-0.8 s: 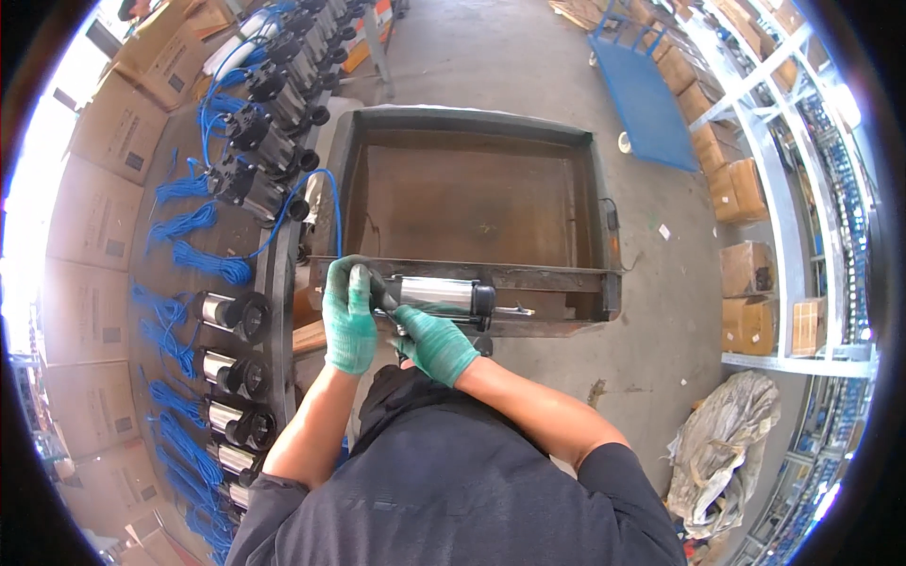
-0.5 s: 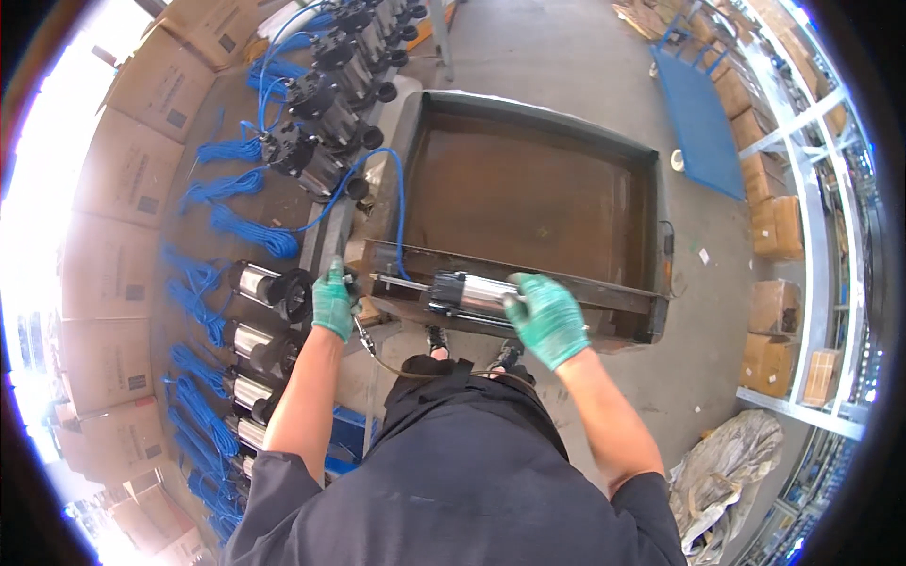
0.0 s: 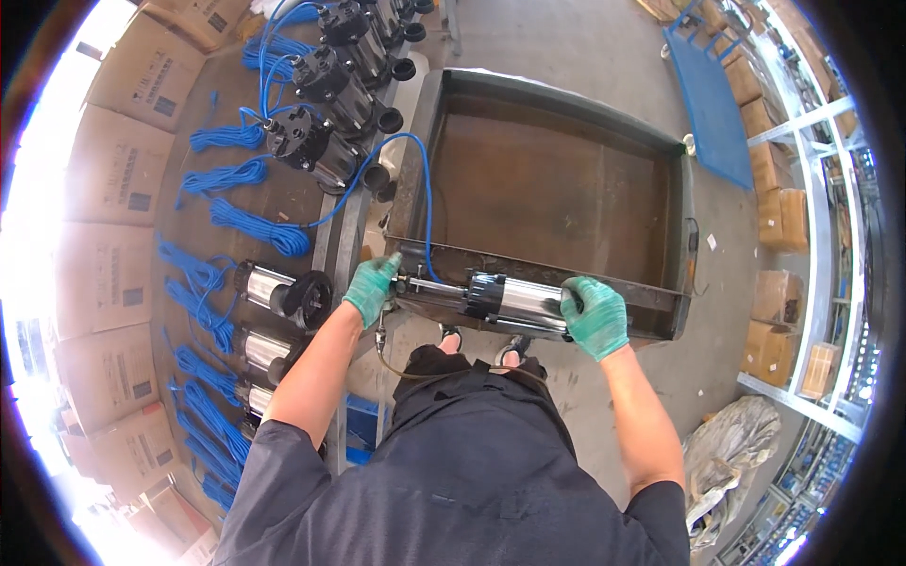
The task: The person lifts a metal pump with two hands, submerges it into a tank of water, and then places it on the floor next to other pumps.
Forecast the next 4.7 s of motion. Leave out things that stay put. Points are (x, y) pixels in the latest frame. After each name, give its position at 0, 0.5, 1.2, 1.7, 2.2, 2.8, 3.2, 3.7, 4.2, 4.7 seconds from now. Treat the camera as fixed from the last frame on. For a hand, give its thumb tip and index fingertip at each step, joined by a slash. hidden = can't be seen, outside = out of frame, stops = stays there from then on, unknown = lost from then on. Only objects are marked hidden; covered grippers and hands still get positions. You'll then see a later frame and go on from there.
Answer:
steel and black pump with blue cable: (524, 303) (526, 304) (522, 301) (535, 302) (525, 296) (533, 305) (638, 306) (598, 219) (553, 215) (553, 219)
pneumatic ratchet wrench with air hose: (385, 300) (383, 302) (392, 282) (674, 325) (675, 322) (684, 323) stops
green work glove: (371, 289) (376, 289) (358, 285) (473, 308) (471, 310) (466, 302) (428, 242) (453, 241) (450, 239) (447, 232)
left hand: (398, 252)/(403, 267) (405, 255)/(411, 271) (378, 233)/(387, 239) (516, 302)/(510, 266) (503, 311)/(506, 283) (509, 290)/(506, 264) (460, 244)/(459, 239) (491, 243)/(477, 241) (484, 222)/(466, 234) (480, 218)/(470, 217)
right hand: (568, 293)/(569, 286) (569, 293)/(571, 287) (546, 308)/(554, 296) (658, 348)/(662, 340) (663, 336)/(675, 330) (576, 308)/(577, 301) (708, 315)/(703, 310) (633, 218)/(638, 207) (589, 217)/(591, 204) (571, 270)/(573, 263)

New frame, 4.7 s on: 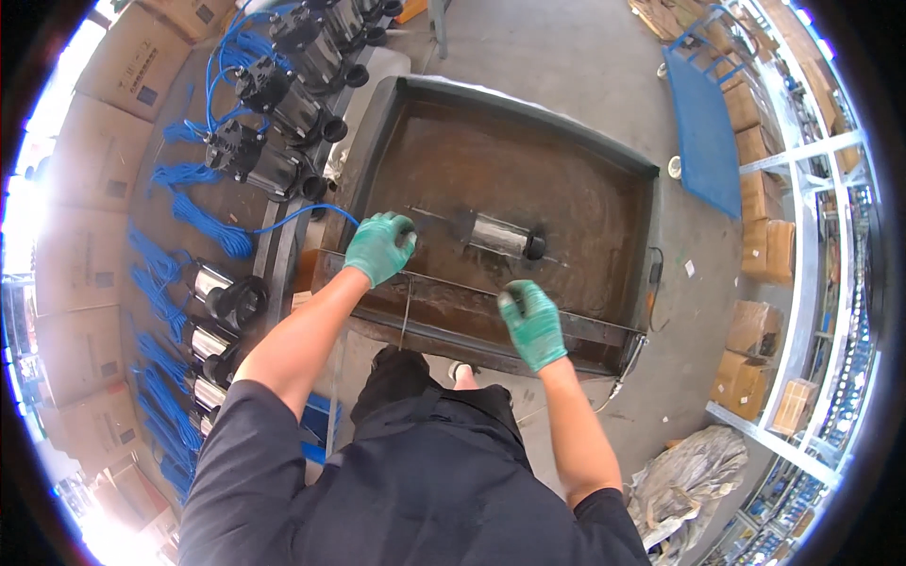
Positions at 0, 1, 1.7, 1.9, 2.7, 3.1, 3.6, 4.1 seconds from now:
green work glove: (381, 246) (506, 444) (569, 472) (569, 453) (669, 402) stops
left hand: (416, 235)/(408, 232) (567, 461)/(586, 421) (615, 499)/(613, 455) (633, 461)/(607, 441) outside stops
right hand: (503, 296)/(509, 289) (575, 415)/(588, 413) (668, 464)/(640, 450) (626, 459)/(627, 435) (685, 359)/(669, 362) stops

